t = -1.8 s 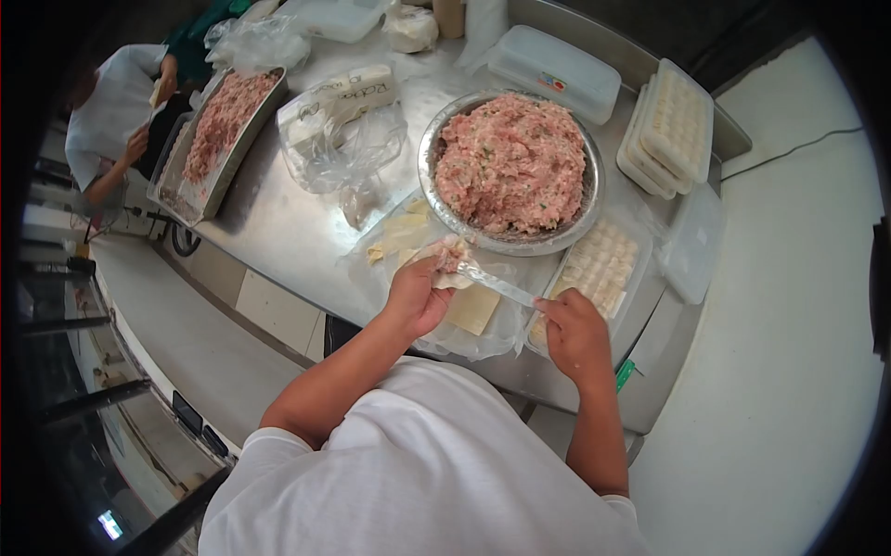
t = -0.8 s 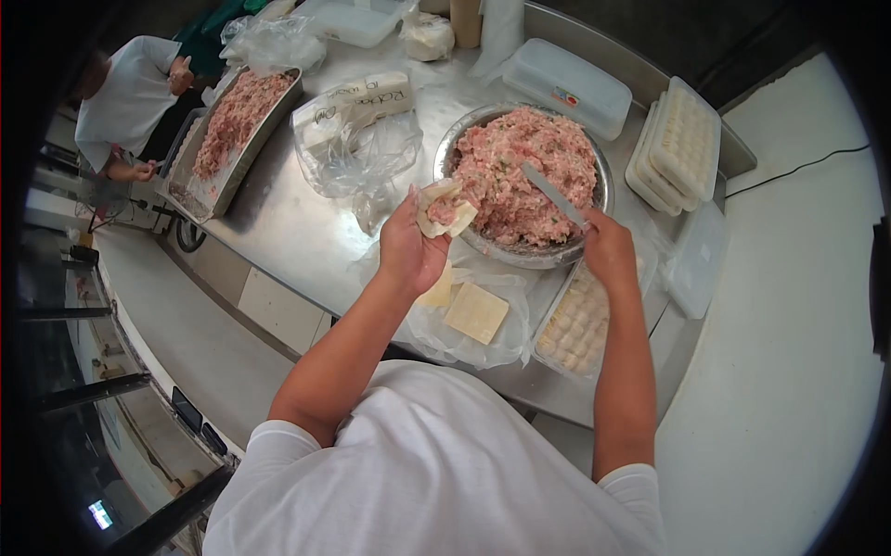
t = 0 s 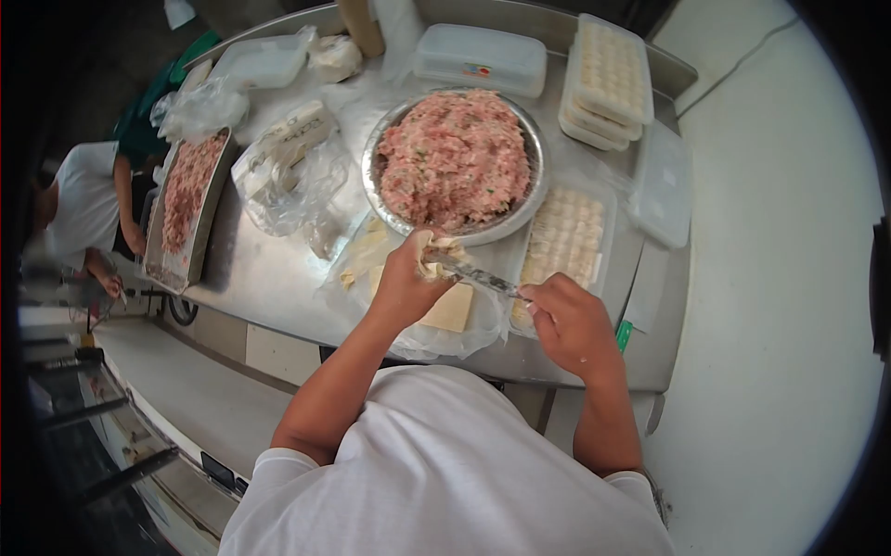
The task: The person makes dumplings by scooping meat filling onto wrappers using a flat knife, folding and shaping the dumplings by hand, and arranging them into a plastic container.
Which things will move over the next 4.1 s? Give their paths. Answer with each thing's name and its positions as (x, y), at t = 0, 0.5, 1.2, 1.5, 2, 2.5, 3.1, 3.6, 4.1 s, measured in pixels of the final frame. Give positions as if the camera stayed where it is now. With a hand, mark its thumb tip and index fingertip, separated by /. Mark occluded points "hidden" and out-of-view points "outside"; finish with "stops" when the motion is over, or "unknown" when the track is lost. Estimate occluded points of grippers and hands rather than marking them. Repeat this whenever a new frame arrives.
flat metal knife: (483, 279) (578, 302) (640, 333) (639, 332) (586, 247) (485, 219) (489, 229) (476, 268) (431, 257)
dumpling wrapper with meat filling: (439, 257) (518, 303) (563, 298) (568, 330) stops
dumpling wrapper with meat filling: hidden hidden hidden hidden hidden (444, 297) (376, 258) (394, 243) (387, 229)
left hand: (452, 271)/(449, 235) (544, 305)/(546, 301) (566, 308)/(574, 295) (565, 334)/(577, 322) (479, 321)/(500, 295) (444, 331)/(449, 320) (355, 246)/(374, 237) (372, 220)/(401, 210) (361, 213)/(391, 199)
right hand: (539, 306)/(525, 290) (541, 342)/(541, 339) (608, 340)/(604, 337) (605, 341)/(603, 338) (601, 289)/(595, 264) (527, 220)/(518, 219) (522, 245)/(512, 232) (519, 281)/(506, 265) (496, 277)/(479, 265)

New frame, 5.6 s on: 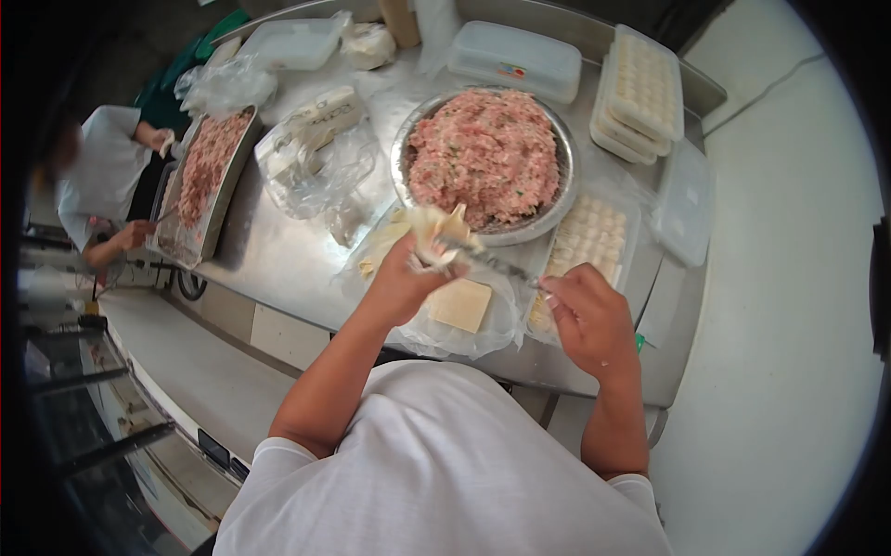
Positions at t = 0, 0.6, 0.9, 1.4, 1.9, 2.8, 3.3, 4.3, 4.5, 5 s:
flat metal knife: (494, 263) (591, 330) (619, 354) (662, 368) (643, 304) (241, 325) (230, 328) (528, 182) (532, 217) (533, 173)
dumpling wrapper with meat filling: (440, 235) (532, 327) (546, 365) (575, 335) (568, 333) stops
left hand: (457, 248)/(456, 220) (560, 322)/(559, 335) (549, 366)/(576, 354) (571, 337)/(583, 327) (548, 330)/(570, 317) (245, 385)/(248, 381) (241, 384)/(246, 380) (455, 323)/(463, 308) (459, 326)/(472, 310) (459, 326)/(469, 314)
right hand: (559, 296)/(549, 277) (533, 356)/(533, 347) (567, 365)/(564, 356) (618, 364)/(618, 358) (613, 328)/(615, 320) (272, 364)/(278, 365) (262, 367)/(273, 367) (525, 242)/(522, 228) (564, 238)/(549, 217) (557, 186)/(544, 178)

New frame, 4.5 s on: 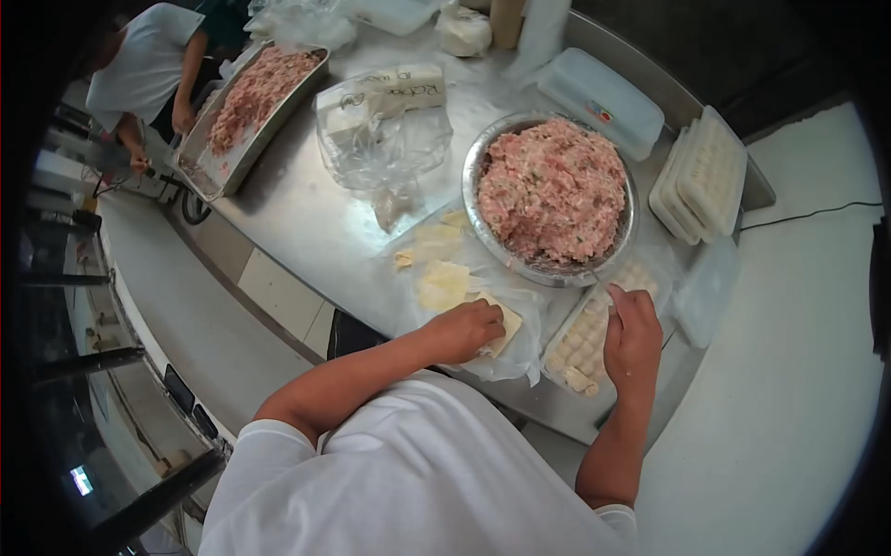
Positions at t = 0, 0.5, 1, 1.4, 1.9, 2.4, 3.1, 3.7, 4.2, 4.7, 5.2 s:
flat metal knife: (596, 275) (605, 230) (583, 240) (636, 230) (598, 242) (582, 272) (553, 279) (530, 305) (574, 286) (517, 307) (517, 313)
dumpling wrapper with meat filling: (497, 324) (497, 324) (498, 323) (495, 316) (482, 303) (474, 287) (490, 290) (476, 276) (436, 255) (503, 287) (492, 285)
left hand: (481, 345)/(498, 334) (481, 346)/(494, 338) (483, 343)/(495, 340) (486, 332)/(493, 319) (456, 270)/(476, 274) (465, 260)/(484, 260) (476, 263)/(497, 262) (458, 244)/(487, 240) (414, 233)/(440, 226) (482, 259)/(504, 264) (462, 255)/(501, 260)
right hand: (619, 304)/(611, 280) (624, 251)/(613, 239) (606, 254)/(593, 244) (659, 248)/(648, 241) (620, 273)/(614, 252) (631, 297)/(618, 284) (591, 305)/(583, 291) (580, 340)/(574, 323) (603, 317)/(597, 298) (568, 341)/(559, 328) (568, 353)/(561, 335)

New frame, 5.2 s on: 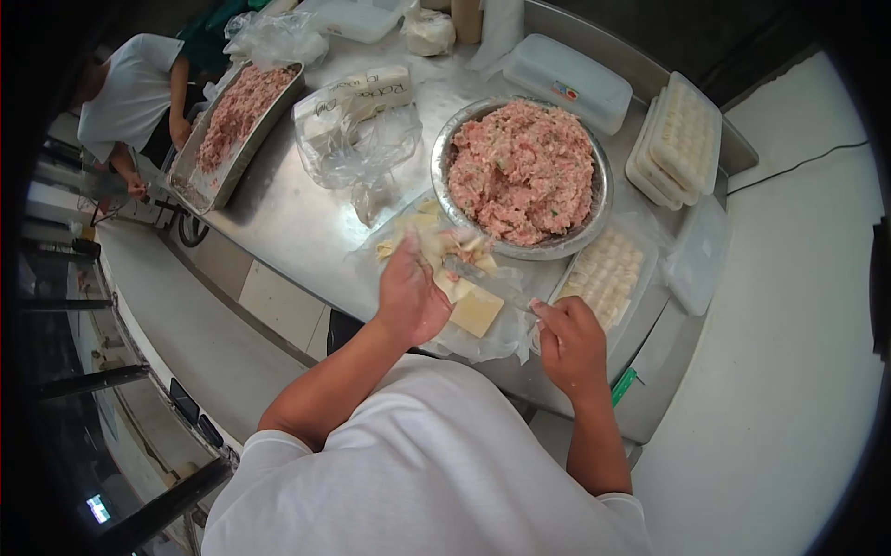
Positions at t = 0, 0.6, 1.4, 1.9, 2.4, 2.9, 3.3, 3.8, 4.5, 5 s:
flat metal knife: (490, 284) (592, 332) (626, 340) (655, 335) (549, 242) (536, 246) (523, 241) (537, 275) (523, 269) (483, 293)
dumpling wrapper with meat filling: (459, 254) (508, 273) (568, 344) (559, 351) stops
dumpling wrapper with meat filling: hidden hidden hidden (474, 303) (478, 305) (458, 278) (470, 269) (463, 264) (473, 262) (461, 268)
left hand: (428, 229)/(467, 231) (523, 284)/(524, 258) (563, 343)/(584, 338) (545, 344)/(561, 345) (467, 332)/(482, 317) (433, 251)/(454, 245) (453, 238)/(471, 239) (444, 238)/(467, 239) (449, 236)/(471, 234) (431, 242)/(460, 242)
right hand: (547, 320)/(537, 301) (621, 359)/(618, 343) (602, 357)/(602, 351) (627, 350)/(627, 347) (599, 272)/(586, 259) (579, 262)/(571, 252) (567, 259)/(554, 250) (573, 301)/(563, 287) (556, 308)/(548, 289) (535, 324)/(525, 305)

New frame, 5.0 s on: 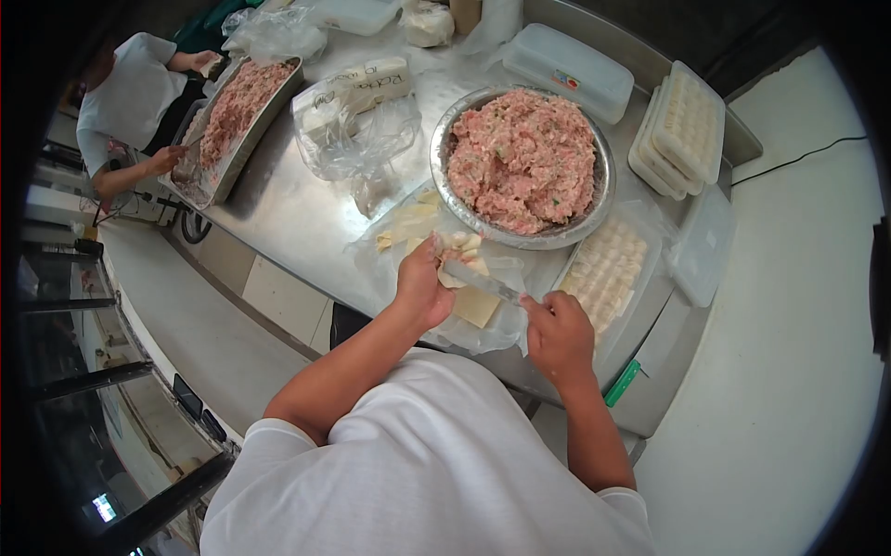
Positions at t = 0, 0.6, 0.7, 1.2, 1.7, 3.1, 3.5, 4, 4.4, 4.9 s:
flat metal knife: (483, 282) (505, 290) (524, 295) (614, 308) (636, 348) (550, 233) (553, 237) (519, 251) (504, 276) (485, 269)
dumpling wrapper with meat filling: (461, 257) (476, 265) (481, 271) (546, 311) (538, 322) (546, 330) (546, 330) (546, 330) hidden hidden
dumpling wrapper with meat filling: hidden hidden hidden hidden hidden (481, 289) (481, 292) (474, 257) (452, 256) (454, 236)
left hand: (430, 232)/(460, 231) (485, 280)/(486, 247) (489, 276)/(492, 250) (579, 308)/(587, 304) (540, 327)/(556, 319) (473, 319)/(483, 310) (472, 315)/(484, 307) (449, 228)/(468, 228) (435, 225)/(457, 229) (426, 211)/(459, 212)
right hand: (536, 314)/(526, 294) (560, 324)/(550, 308) (585, 334)/(576, 319) (560, 327)/(554, 316) (590, 366)/(591, 361) (592, 245)/(581, 239) (589, 251)/(581, 245) (552, 276)/(543, 261) (557, 311)/(546, 297) (541, 298)/(526, 279)

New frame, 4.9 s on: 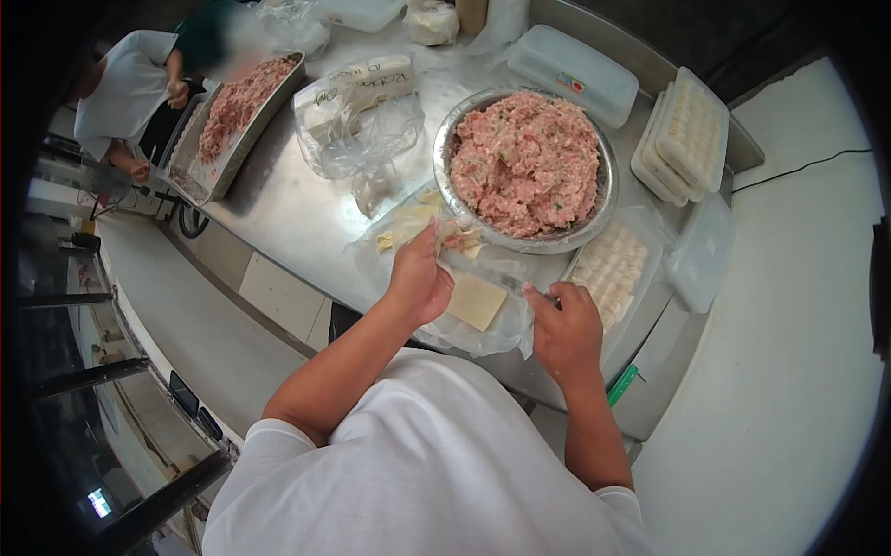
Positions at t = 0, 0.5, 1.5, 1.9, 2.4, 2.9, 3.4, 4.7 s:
flat metal knife: (487, 274) (500, 270) (634, 349) (661, 366) (646, 327) (553, 229) (554, 238) (492, 271)
dumpling wrapper with meat filling: (457, 239) (459, 250) (568, 359) (597, 341) (592, 347) (596, 345) (596, 345) hidden
dumpling wrapper with meat filling: hidden hidden (481, 296) (481, 296) (481, 296) (483, 297) (485, 299) (461, 257)
left hand: (429, 213)/(462, 215) (481, 267)/(483, 236) (567, 366)/(593, 353) (592, 341)/(602, 332) (576, 342)/(600, 336) (473, 324)/(486, 311) (473, 320)/(482, 312) (435, 225)/(461, 227)
right hand: (543, 303)/(529, 284) (566, 313)/(555, 291) (587, 357)/(583, 349) (625, 373)/(622, 368) (619, 353)/(628, 341) (598, 245)/(583, 233) (592, 253)/(582, 245) (538, 300)/(525, 283)

